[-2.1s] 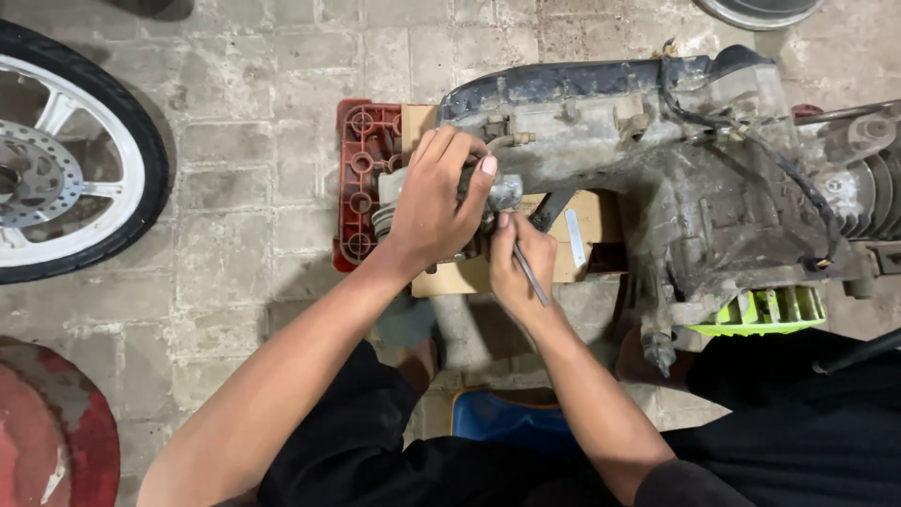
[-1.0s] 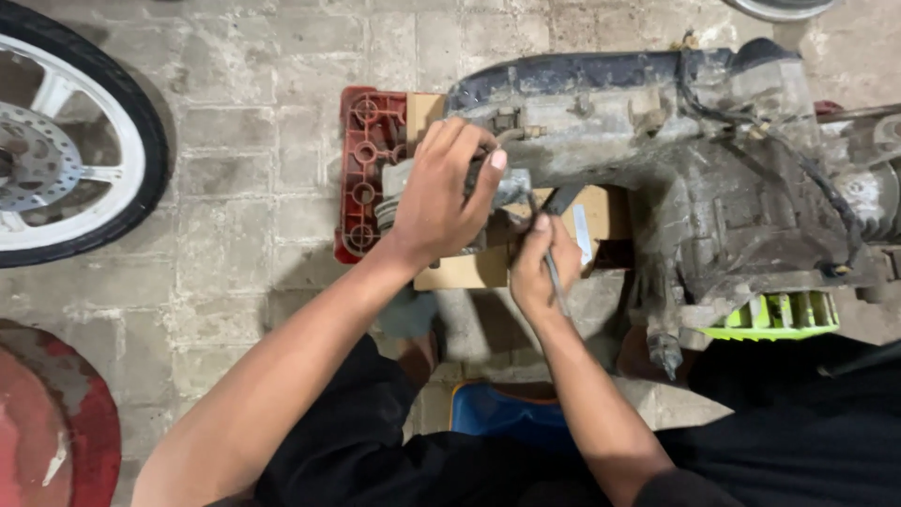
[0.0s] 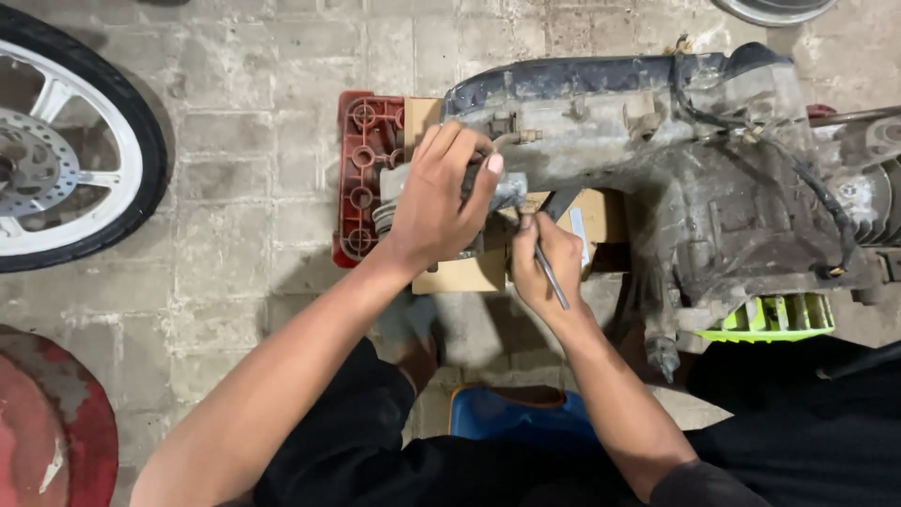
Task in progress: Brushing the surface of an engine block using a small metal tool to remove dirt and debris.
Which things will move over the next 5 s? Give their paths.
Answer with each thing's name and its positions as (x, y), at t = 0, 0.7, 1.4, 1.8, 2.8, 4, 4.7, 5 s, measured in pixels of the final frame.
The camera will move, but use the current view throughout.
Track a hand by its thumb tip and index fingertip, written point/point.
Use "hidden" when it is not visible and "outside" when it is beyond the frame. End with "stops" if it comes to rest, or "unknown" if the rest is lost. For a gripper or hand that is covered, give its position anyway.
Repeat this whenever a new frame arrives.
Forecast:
thin metal rod tool: (543, 262) (535, 262) (529, 264) (532, 262) (538, 261) (528, 263) (526, 268) (524, 273)
right hand: (532, 222)/(526, 250) (523, 225)/(519, 249) (509, 234)/(520, 253) (512, 229)/(520, 252) (521, 222)/(523, 241) (516, 241)/(524, 259) (516, 232)/(522, 253) (498, 241)/(506, 260)

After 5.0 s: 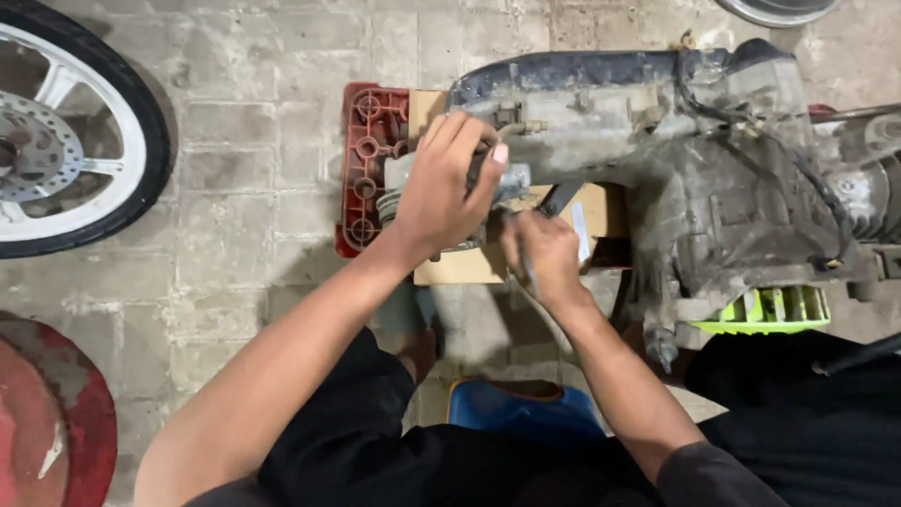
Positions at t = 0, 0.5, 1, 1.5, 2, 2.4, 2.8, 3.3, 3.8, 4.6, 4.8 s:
thin metal rod tool: (525, 262) (533, 250) (525, 251) (541, 250) (534, 251) (543, 246) (545, 249) (527, 252) (546, 256) (534, 249) (543, 249)
right hand: (500, 230)/(508, 249) (515, 218)/(524, 239) (508, 225)/(518, 245) (520, 216)/(526, 241) (512, 220)/(522, 242) (521, 214)/(531, 240) (531, 216)/(539, 242) (520, 215)/(528, 239) (518, 218)/(532, 240) (516, 217)/(525, 244) (520, 210)/(531, 239)

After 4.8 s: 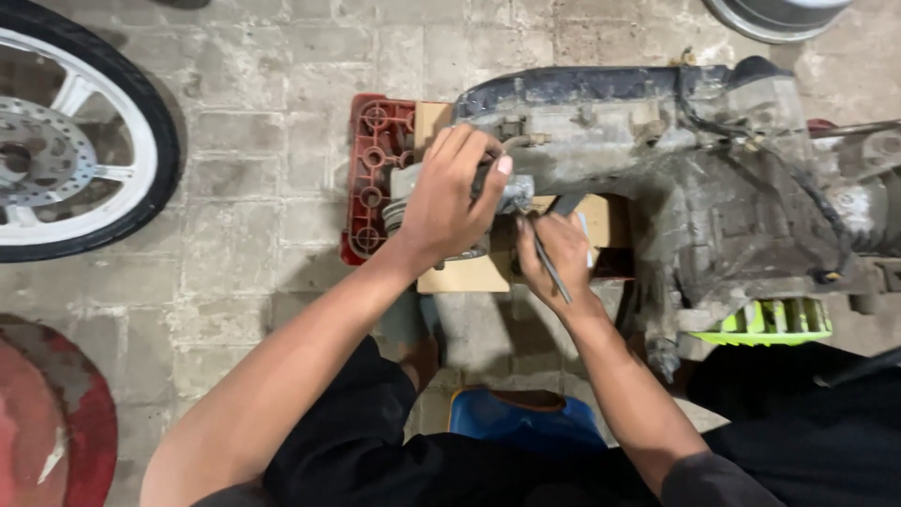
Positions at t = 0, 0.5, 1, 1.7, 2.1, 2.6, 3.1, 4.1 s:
thin metal rod tool: (545, 259) (532, 257) (552, 264) (549, 262) (539, 261) (546, 265) (530, 260) (586, 233)
right hand: (522, 221)/(533, 250) (514, 231)/(526, 258) (522, 227)/(537, 257) (526, 221)/(535, 249) (518, 227)/(526, 255) (521, 227)/(526, 247) (510, 233)/(518, 258) (564, 190)/(561, 220)

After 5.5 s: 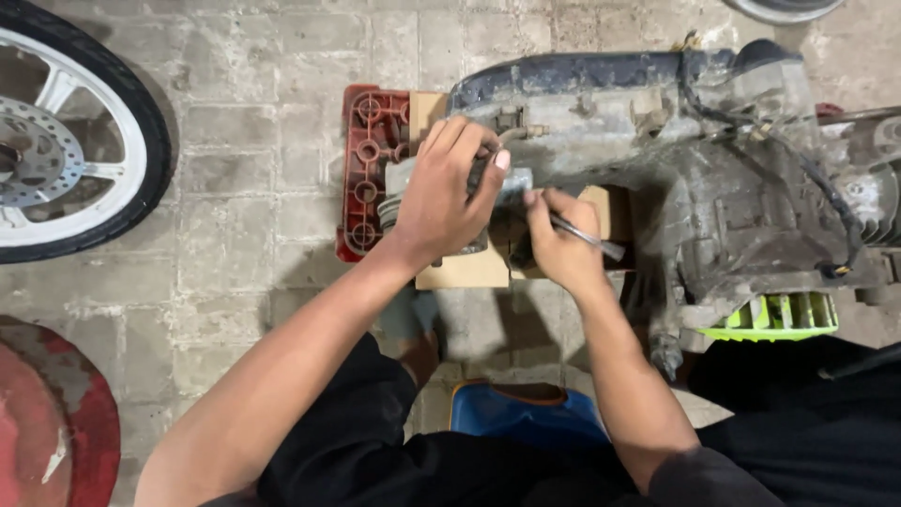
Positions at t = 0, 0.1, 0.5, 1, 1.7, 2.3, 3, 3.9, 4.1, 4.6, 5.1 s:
thin metal rod tool: (570, 228) (589, 226) (578, 231) (588, 226) (588, 241) (589, 242) (578, 238) (576, 232) (578, 232) (593, 246) (597, 221)
right hand: (531, 195)/(530, 225) (549, 190)/(546, 216) (541, 190)/(536, 216) (547, 191)/(548, 220) (552, 201)/(544, 232) (571, 196)/(550, 226) (555, 198)/(546, 231) (555, 193)/(547, 230) (554, 191)/(545, 226) (568, 206)/(547, 226) (555, 189)/(547, 214)

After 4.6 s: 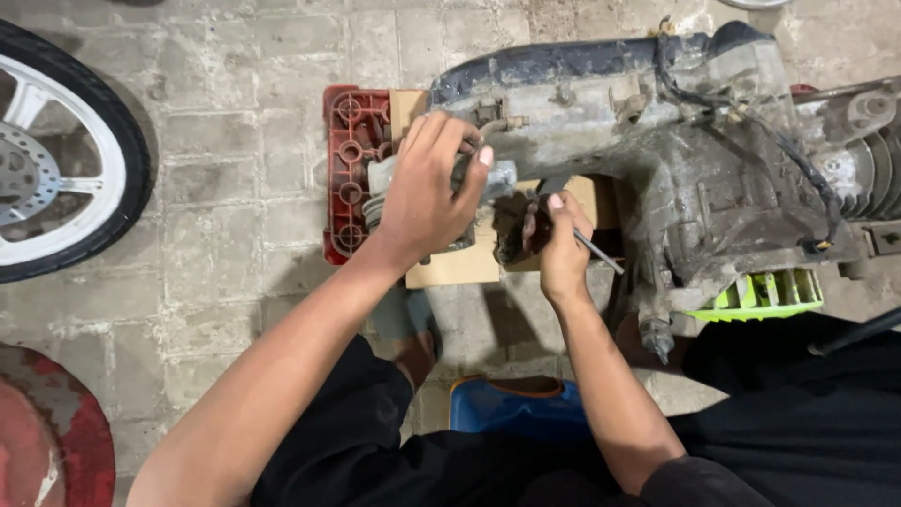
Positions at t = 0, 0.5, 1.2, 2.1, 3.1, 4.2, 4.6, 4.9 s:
thin metal rod tool: (580, 237) (582, 211) (583, 206) (582, 208) hidden hidden hidden hidden
flat silver blade: hidden hidden hidden hidden hidden (565, 242) (549, 250) (544, 186)
left hand: (486, 152)/(479, 146) (487, 161)/(482, 146) (487, 160)/(482, 149) (486, 161)/(482, 148) (522, 206)/(495, 224) (506, 197)/(478, 226) (514, 200)/(486, 229) (512, 196)/(487, 221)
right hand: (553, 197)/(533, 218) (539, 181)/(533, 207) (539, 182)/(531, 193) (540, 179)/(532, 199) (544, 226)/(542, 230) (572, 275)/(569, 258) (565, 272)/(563, 250) (551, 197)/(549, 172)

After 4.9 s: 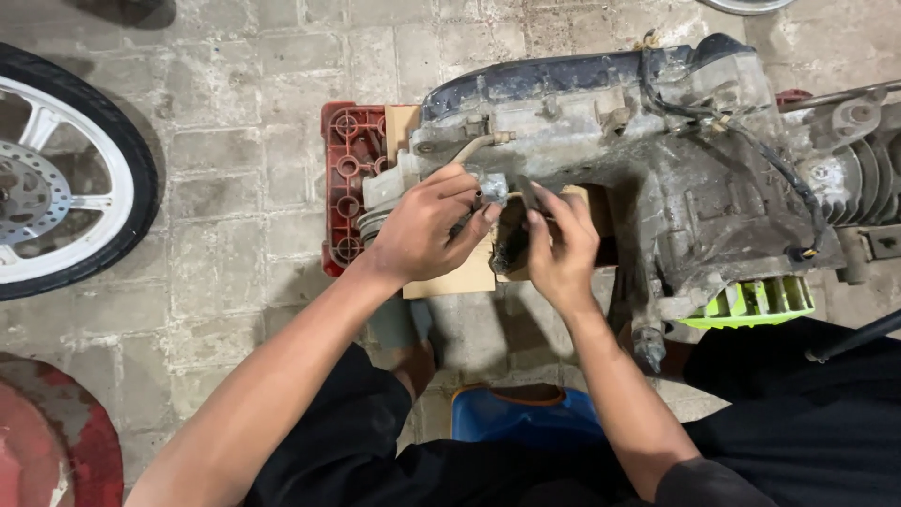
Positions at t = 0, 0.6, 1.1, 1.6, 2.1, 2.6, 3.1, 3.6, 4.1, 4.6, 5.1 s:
flat silver blade: (531, 197) (511, 205) (519, 187) (504, 202) (510, 190) (508, 208) (516, 205) (505, 212) stops
right hand: (538, 208)/(535, 184) (529, 214)/(512, 201) (535, 197)/(519, 180) (530, 206)/(504, 199) (534, 202)/(510, 186) (533, 216)/(505, 212) (537, 218)/(523, 202) (503, 224)/(505, 220) (509, 220)/(508, 217) (507, 221)/(504, 221) (513, 211)/(508, 210)

